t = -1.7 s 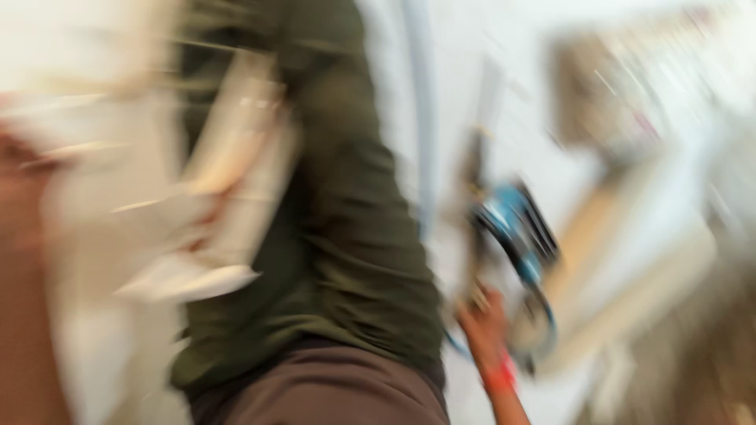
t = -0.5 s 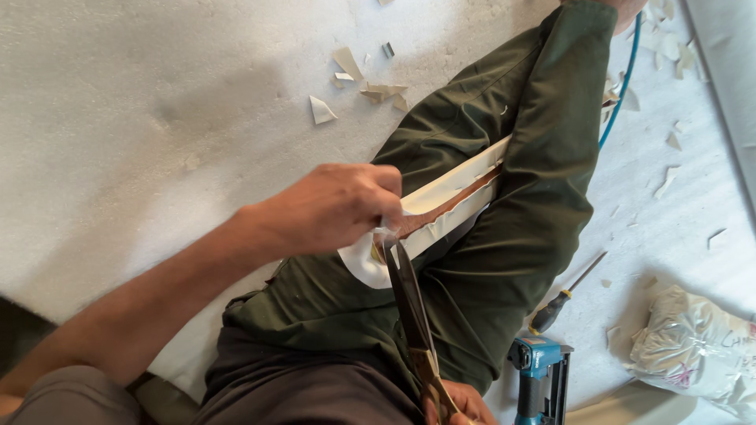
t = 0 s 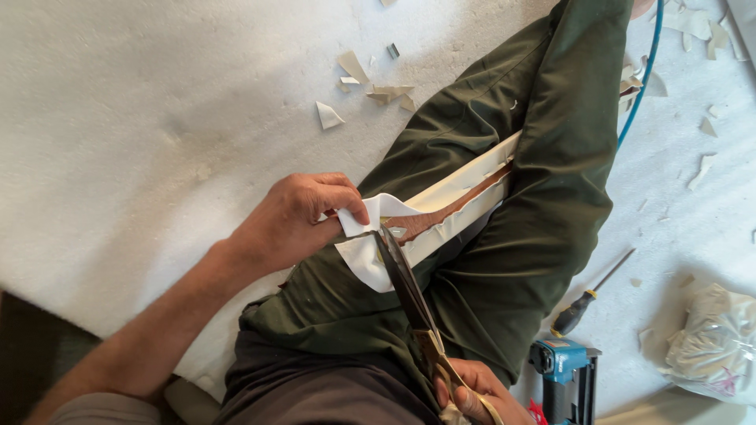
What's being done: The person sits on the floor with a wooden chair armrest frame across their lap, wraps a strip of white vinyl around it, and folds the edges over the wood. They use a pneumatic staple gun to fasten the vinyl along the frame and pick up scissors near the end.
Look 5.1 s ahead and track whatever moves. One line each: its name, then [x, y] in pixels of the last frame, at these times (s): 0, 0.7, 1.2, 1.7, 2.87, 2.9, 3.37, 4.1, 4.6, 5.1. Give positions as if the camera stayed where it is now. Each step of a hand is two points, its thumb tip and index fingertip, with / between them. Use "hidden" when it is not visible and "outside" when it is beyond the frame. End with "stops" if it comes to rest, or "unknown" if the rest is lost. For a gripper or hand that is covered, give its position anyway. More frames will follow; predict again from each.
wooden armrest frame wrapped in white vinyl: [449, 207] [450, 206] [451, 207] [450, 207] [428, 216] [423, 217] [416, 212] [429, 183] [455, 208] [435, 209]
large brass-handled scissors: [425, 327] [413, 321] [409, 304] [407, 301] [632, 267] [631, 270] [626, 271] [635, 263] stops
left hand: [348, 225]/[362, 224] [347, 227]/[359, 222] [346, 230]/[360, 225] [340, 231]/[359, 230] [367, 246]/[369, 215] [360, 246]/[359, 210] [354, 236]/[355, 214] [395, 175]/[398, 168] [402, 239]/[409, 210] [382, 242]/[380, 198]
right hand: [462, 394]/[452, 405] [421, 380]/[433, 385] [409, 359]/[424, 366] [406, 354]/[420, 360] [593, 276]/[591, 286] [593, 282]/[591, 281] [600, 294]/[627, 300] [618, 272]/[615, 263] [453, 261]/[453, 246] [437, 235]/[407, 250]

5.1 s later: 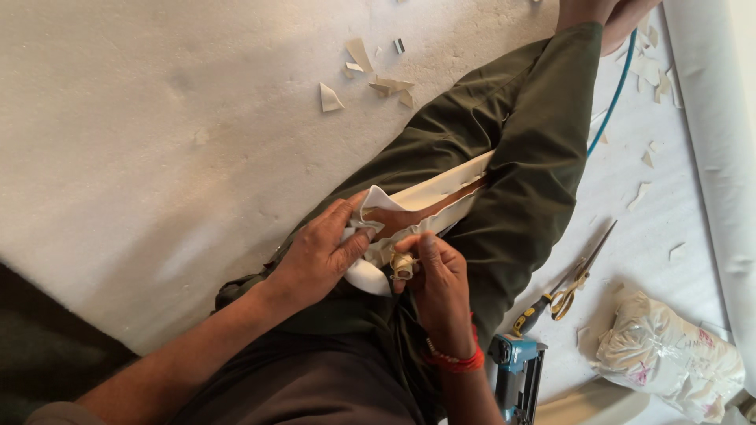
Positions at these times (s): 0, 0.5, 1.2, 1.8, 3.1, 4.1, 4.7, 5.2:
wooden armrest frame wrapped in white vinyl: [428, 209] [440, 211] [438, 211] [442, 209] [440, 218] stops
left hand: [374, 236]/[374, 192] [381, 253]/[376, 205] [383, 263]/[382, 215] [387, 271]/[389, 223] [382, 284]/[379, 238] [377, 273]/[378, 255] [381, 276]/[383, 262] [383, 276]/[379, 264]
right hand: [426, 234]/[395, 246] [435, 238]/[394, 259] [403, 240]/[391, 270] [398, 241]/[388, 258] [394, 276]/[386, 296] [381, 283]/[370, 290] [381, 285]/[378, 306] [377, 282]/[377, 304]

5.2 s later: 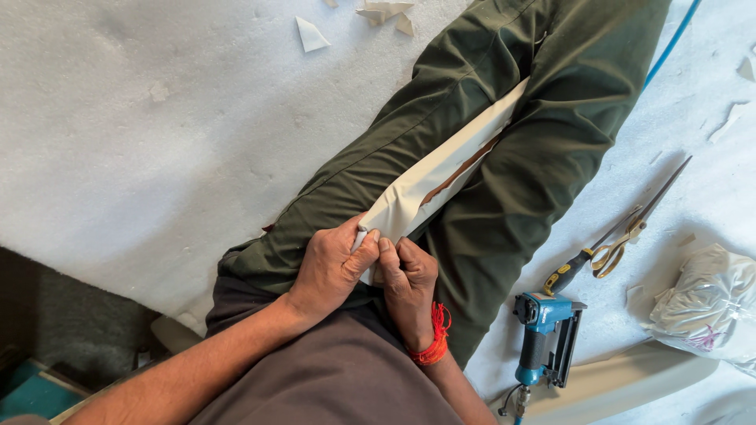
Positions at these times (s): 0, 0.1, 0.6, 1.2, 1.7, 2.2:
blue pneumatic staple gun: [546, 336] [546, 336] [548, 331] [534, 368] [445, 298] [445, 295]
right hand: [382, 241]/[384, 264] [384, 251]/[383, 263] [511, 336]/[568, 339] [476, 374]/[496, 346] [418, 344]/[430, 329] [418, 339]/[434, 336]

